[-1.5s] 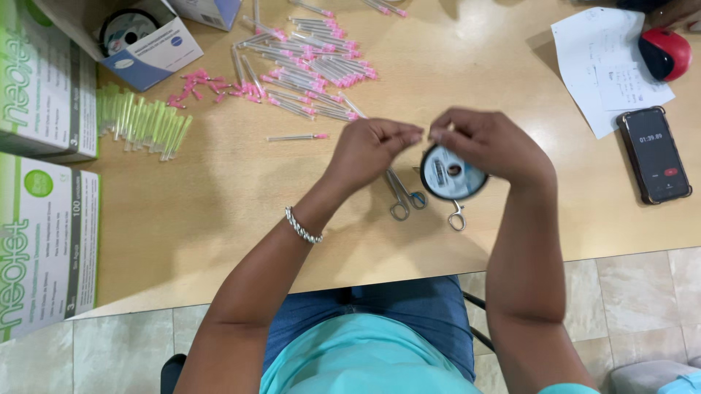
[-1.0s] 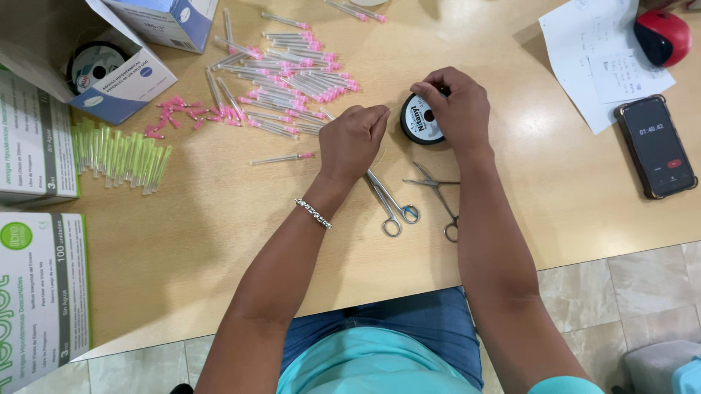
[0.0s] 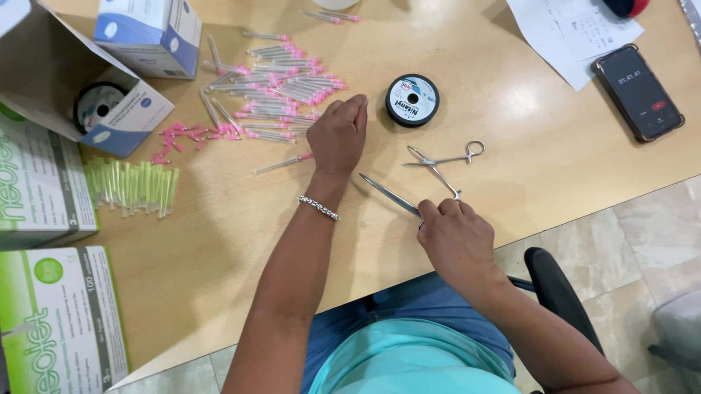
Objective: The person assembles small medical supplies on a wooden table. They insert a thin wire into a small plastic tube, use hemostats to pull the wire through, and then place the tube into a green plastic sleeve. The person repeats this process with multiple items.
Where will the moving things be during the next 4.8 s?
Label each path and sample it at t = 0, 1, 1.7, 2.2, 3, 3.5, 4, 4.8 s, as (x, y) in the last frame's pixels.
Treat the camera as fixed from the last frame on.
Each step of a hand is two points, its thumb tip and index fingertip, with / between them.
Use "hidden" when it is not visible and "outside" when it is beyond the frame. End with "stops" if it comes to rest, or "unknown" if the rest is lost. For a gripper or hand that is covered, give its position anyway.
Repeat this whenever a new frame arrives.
steel scissors: (401, 201) (405, 132) (386, 150) hidden hidden (391, 160) stops
pink needle hub: (306, 156) hidden hidden hidden hidden (235, 129) (229, 126) (250, 135)
clear plastic needle cap: (277, 166) (277, 166) hidden hidden hidden (258, 147) (272, 155) (272, 155)
thin metal needle shaft: hidden hidden hidden hidden hidden hidden (259, 139) (279, 147)
thin translucent nylon thread: (376, 101) (369, 89) (337, 157) (321, 131) (332, 140) (308, 170) (304, 171) (313, 154)
left hand: (365, 103)/(363, 100) (351, 90)/(351, 90) (299, 157)/(309, 152) (302, 144)/(299, 128) (318, 147)/(319, 143) (239, 129)/(242, 125) (229, 127)/(228, 121) (258, 138)/(253, 130)
right hand: (429, 233)/(432, 221) (394, 158)/(400, 163) (365, 171)/(362, 154) (351, 108)/(348, 108) (336, 128)/(335, 125) (310, 169)/(310, 167) (309, 172)/(304, 168) (318, 153)/(318, 146)

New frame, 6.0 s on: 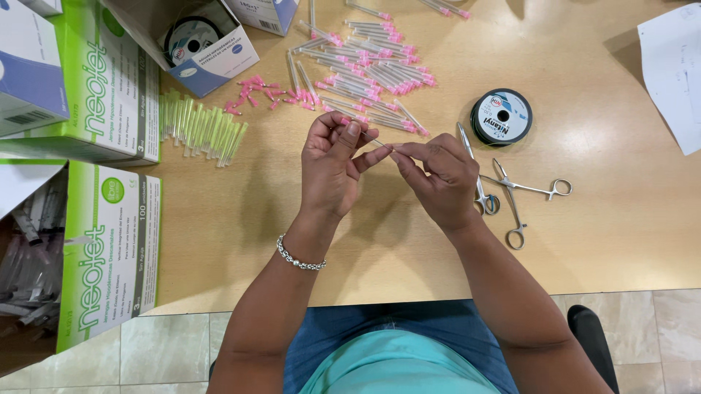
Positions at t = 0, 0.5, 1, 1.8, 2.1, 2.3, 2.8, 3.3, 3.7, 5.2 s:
pink needle hub: (349, 123) (340, 119) (349, 121) (358, 122) (329, 111) (360, 125) (405, 159) stops
thin metal needle shaft: (373, 139) (366, 136) (369, 137) (385, 144) (357, 129) (382, 148) (411, 189) (405, 197) (405, 188) (407, 194)
thin translucent nylon thread: (392, 150) (397, 156) (389, 158) (395, 156) (390, 157) (392, 161) (418, 213) (406, 220) (408, 214) (452, 119)
left hand: (353, 123)/(346, 121) (347, 122)/(340, 119) (342, 118)/(334, 115) (367, 130)/(350, 111) (340, 117)/(325, 106) (370, 131)/(354, 119) (410, 173)/(405, 150) (408, 170)/(406, 154) stops
right hand: (396, 152)/(400, 145) (406, 153)/(424, 110) (396, 154)/(407, 144) (391, 157)/(411, 138) (392, 156)/(406, 145) (390, 162)/(407, 145) (575, 86)/(573, 91) (406, 144)/(408, 135) (491, 95)/(485, 82) (428, 127)/(427, 130)

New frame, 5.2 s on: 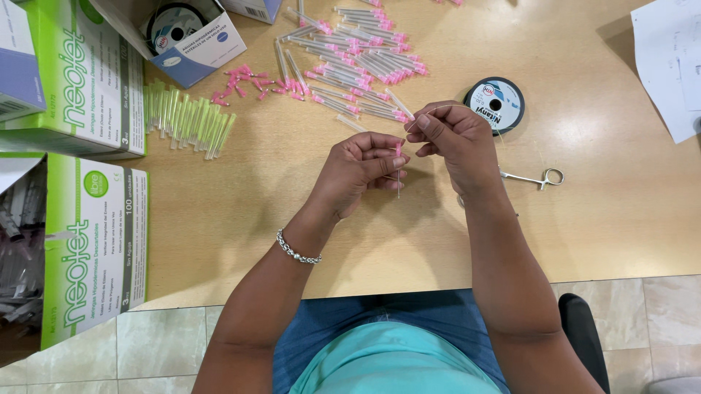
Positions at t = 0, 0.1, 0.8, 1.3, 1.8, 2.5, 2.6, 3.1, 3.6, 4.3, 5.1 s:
steel hemostat clamp: (519, 182) (519, 182) (519, 182) (519, 182) (519, 182) (519, 182) (519, 182) (519, 182) (517, 212) (513, 230) (678, 138)
pink needle hub: (398, 151) (398, 151) (191, 78) (380, 135) (398, 150) (255, 87) (279, 89) (323, 104) (337, 111) (339, 114) (334, 110)
thin metal needle shaft: (399, 184) (399, 184) (224, 99) (380, 164) (400, 181) (286, 100) (297, 104) (343, 115) (354, 118) (359, 119) (356, 113)
thin translucent nylon thread: (444, 107) (444, 108) (377, 150) (396, 134) (422, 120) (295, 77) (274, 69) hidden hidden hidden (393, 174)
left hand: (403, 161)/(400, 145) (403, 160)/(400, 144) (202, 84)/(188, 73) (388, 142)/(381, 126) (403, 158)/(399, 142) (262, 89)/(256, 84) (285, 94)/(281, 90) (329, 108)/(320, 107) (340, 115)/(332, 113) (343, 118)/(336, 116) (337, 114)/(329, 112)
right hand: (419, 116)/(419, 119) (418, 116)/(418, 118) (389, 152)/(381, 146) (400, 132)/(393, 121) (400, 133)/(401, 133) (497, 198)/(487, 185) (518, 220)/(522, 168) (527, 242)/(530, 210) (525, 250)/(527, 214) (531, 254)/(538, 232) outside/(585, 157)

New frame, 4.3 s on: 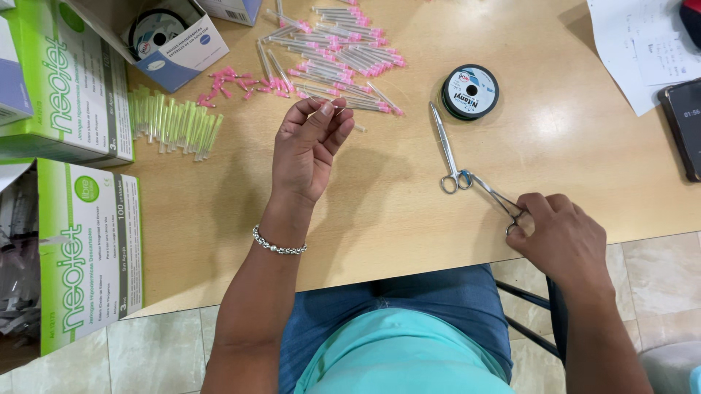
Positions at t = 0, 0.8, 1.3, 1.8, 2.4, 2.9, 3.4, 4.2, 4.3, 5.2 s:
steel hemostat clamp: (498, 199) (621, 75) (548, 69) (355, 153) (342, 138) (351, 132) (347, 134) stops
pink needle hub: (325, 105) (321, 102) (322, 103) (305, 98) (322, 101) (329, 98) (328, 100) (328, 101) (328, 101) (326, 106)
thin metal needle shaft: (345, 108) (341, 104) (342, 105) (339, 90) (350, 95) (359, 90) (354, 94) (355, 94) (355, 94) (346, 99)
thin translucent nylon thread: hidden (381, 160) (391, 165) (388, 190) (385, 221) (387, 217) (389, 220) (390, 220) (390, 220) hidden
left hand: (329, 108)/(323, 107) (324, 105)/(315, 104) (326, 107)/(318, 108) (303, 100)/(299, 100) (318, 104)/(312, 106) (327, 102)/(324, 96) (326, 104)/(330, 100) (324, 104)/(330, 102) (325, 104)/(330, 103) (323, 103)/(327, 108)
right hand: (517, 229)/(522, 208) (675, 157)/(556, 124) (531, 93)/(502, 103) (344, 205)/(353, 196) (334, 183)/(344, 179) (342, 175)/(354, 174) (339, 181)/(354, 177) (340, 179)/(357, 177) (341, 179)/(357, 179) (342, 181)/(355, 187)

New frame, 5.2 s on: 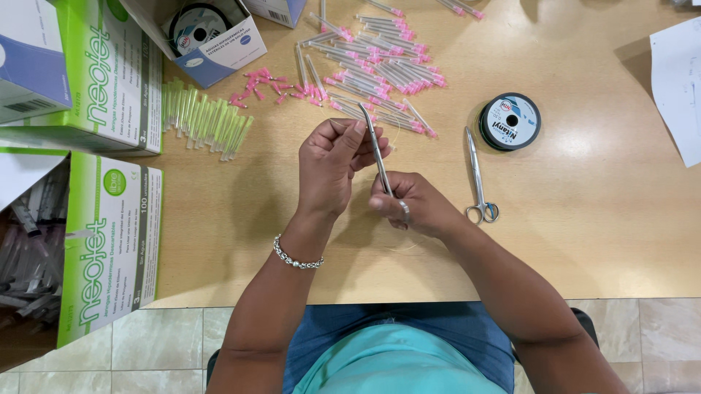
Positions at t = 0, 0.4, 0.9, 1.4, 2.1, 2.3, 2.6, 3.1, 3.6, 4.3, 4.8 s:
steel hemostat clamp: (379, 160) (382, 165) (416, 190) (549, 169) stops
pink needle hub: (363, 125) (364, 129) (342, 112) (367, 125) (392, 144) (398, 148) (400, 144) (401, 143) (303, 104) hidden hidden
thin metal needle shaft: (383, 119) (393, 121) (367, 96) (388, 120) (417, 153) (417, 150) (421, 137) (464, 121) (586, 95) (641, 110) (573, 119)
thin translucent nylon thread: hidden hidden (378, 178) (410, 182) (423, 204) (420, 200) (424, 203) (422, 194) (436, 104) (496, 134) (533, 152)
left hand: (360, 121)/(363, 127) (360, 126)/(368, 131) (340, 111)/(350, 110) (363, 127)/(372, 130) (385, 139)/(399, 148) (394, 143)/(400, 152) (396, 143)/(401, 151) (397, 142)/(400, 146) (300, 111)/(303, 108) outside/(3, 120) (331, 97)/(322, 92)
right hand: (368, 201)/(380, 207) (369, 206)/(382, 211) (412, 249)/(430, 207) (540, 201)/(556, 192) (398, 158)/(402, 139) (402, 152)/(404, 145) (411, 142)/(411, 141) (473, 121)/(471, 120) (592, 93)/(598, 89) (633, 99)/(642, 103) (427, 138)/(436, 135)

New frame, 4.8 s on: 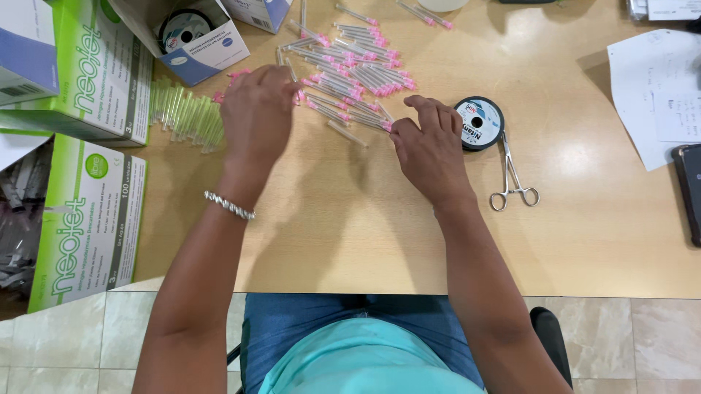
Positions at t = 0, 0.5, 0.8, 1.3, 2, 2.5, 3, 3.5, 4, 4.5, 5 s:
thin metal needle shaft: (528, 118) (449, 124) (396, 128) (390, 139) (392, 141) (392, 143) (389, 143) (386, 142) (385, 145) hidden hidden
thin translucent nylon thread: (490, 148) (476, 148) (379, 128) (383, 146) (385, 150) (384, 151) (383, 150) (382, 150) (381, 151) (398, 131) (402, 128)
left hand: (302, 93)/(294, 88) (370, 144)/(363, 147) (366, 133)/(367, 127) (381, 154)/(381, 147) (380, 160)/(382, 154) (379, 160)/(380, 154) (379, 158)/(380, 152) (379, 159)/(379, 151) (379, 159)/(379, 152) (360, 132)/(363, 128) (356, 128)/(360, 123)
right hand: (393, 134)/(401, 131) (380, 141)/(389, 140) (387, 133)/(384, 123) (384, 137)/(386, 138) (388, 134)/(388, 137) (386, 135)/(388, 138) (382, 135)/(380, 137) (381, 135)/(381, 140) (380, 135)/(381, 143) (440, 175)/(441, 166) (482, 197)/(496, 186)

